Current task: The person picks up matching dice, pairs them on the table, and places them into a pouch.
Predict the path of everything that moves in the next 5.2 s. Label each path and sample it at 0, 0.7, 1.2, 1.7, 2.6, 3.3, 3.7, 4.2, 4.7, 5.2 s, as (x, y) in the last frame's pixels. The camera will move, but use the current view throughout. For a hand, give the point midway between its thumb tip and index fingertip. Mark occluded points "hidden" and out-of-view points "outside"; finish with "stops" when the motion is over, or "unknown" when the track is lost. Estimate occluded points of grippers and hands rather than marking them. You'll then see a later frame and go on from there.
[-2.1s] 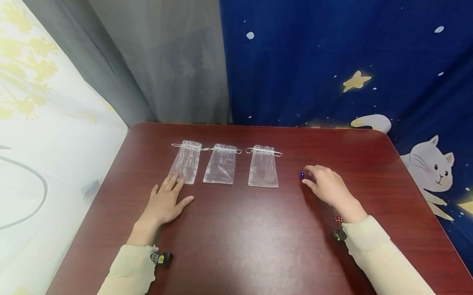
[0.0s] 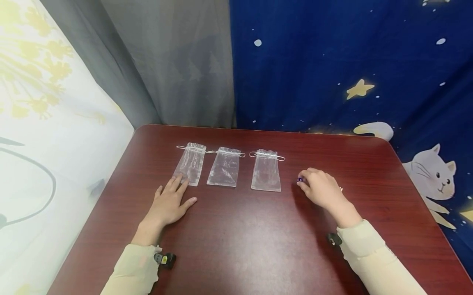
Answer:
blue die: (300, 179) (286, 182) (277, 186) (268, 188) (251, 193) (238, 201) (233, 207) (232, 213) stops
right hand: (295, 182) (281, 184) (274, 188) (264, 191) (245, 195) (232, 203) (228, 209) (228, 217) (227, 217) (230, 205)

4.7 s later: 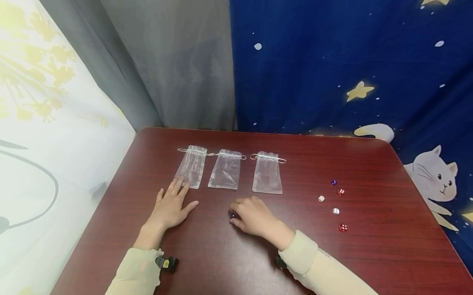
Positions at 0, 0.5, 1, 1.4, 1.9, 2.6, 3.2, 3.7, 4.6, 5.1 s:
right hand: (228, 219) (232, 207) (239, 197) (248, 196) (259, 194) (271, 194) (281, 196) (290, 191) (302, 186) (308, 183)

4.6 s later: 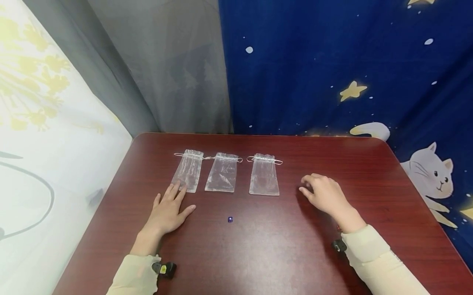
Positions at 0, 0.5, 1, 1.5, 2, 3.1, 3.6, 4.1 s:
blue die: hidden hidden hidden hidden hidden (331, 181) (327, 177) (321, 177)
right hand: (299, 187) (305, 184) (311, 182) (317, 181) (323, 181) (327, 182) (323, 180) (316, 179)

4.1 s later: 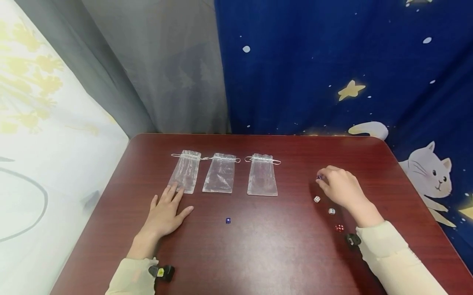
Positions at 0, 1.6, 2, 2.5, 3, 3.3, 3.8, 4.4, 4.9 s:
blue die: (319, 177) (286, 189) (278, 194) (267, 200) (255, 208) (251, 212) (249, 216) stops
right hand: (315, 179) (281, 191) (272, 195) (261, 202) (251, 210) (246, 216) stops

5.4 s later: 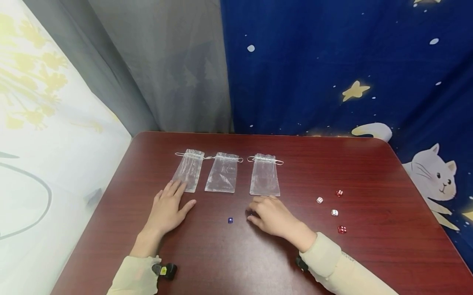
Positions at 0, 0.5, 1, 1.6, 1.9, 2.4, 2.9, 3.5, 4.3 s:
sheer white drawstring pouch: (189, 170) (189, 170) (189, 170) (184, 169) (186, 167) (196, 168) (209, 172) (225, 180) (234, 186)
left hand: (186, 192) (173, 175) (169, 174) (171, 181) (173, 180) (185, 180) (196, 186) (208, 193) (216, 197)
right hand: (244, 215) (244, 208) (246, 206) (247, 205) (248, 204) (249, 200) (248, 194) (247, 183) (248, 181)

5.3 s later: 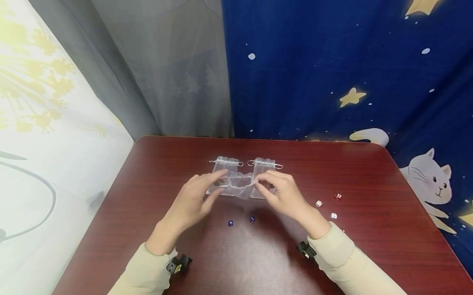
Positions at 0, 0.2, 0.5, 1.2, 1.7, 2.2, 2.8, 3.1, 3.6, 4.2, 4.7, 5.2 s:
blue die: (231, 223) (231, 223) (231, 223) (231, 223) (231, 223) (231, 223) (231, 223) (230, 222) (229, 222) (231, 222) (232, 219) (239, 212)
sheer white drawstring pouch: (236, 186) (238, 188) (238, 190) (233, 187) (228, 187) (225, 189) (225, 188) (225, 190) stops
left hand: (220, 181) (223, 186) (218, 191) (209, 183) (207, 182) (207, 183) (205, 182) (205, 183) (206, 184) stops
right hand: (250, 184) (249, 186) (248, 186) (247, 192) (237, 205) (230, 215) (226, 220) (225, 224) (225, 227) (226, 225) (227, 221) (233, 214)

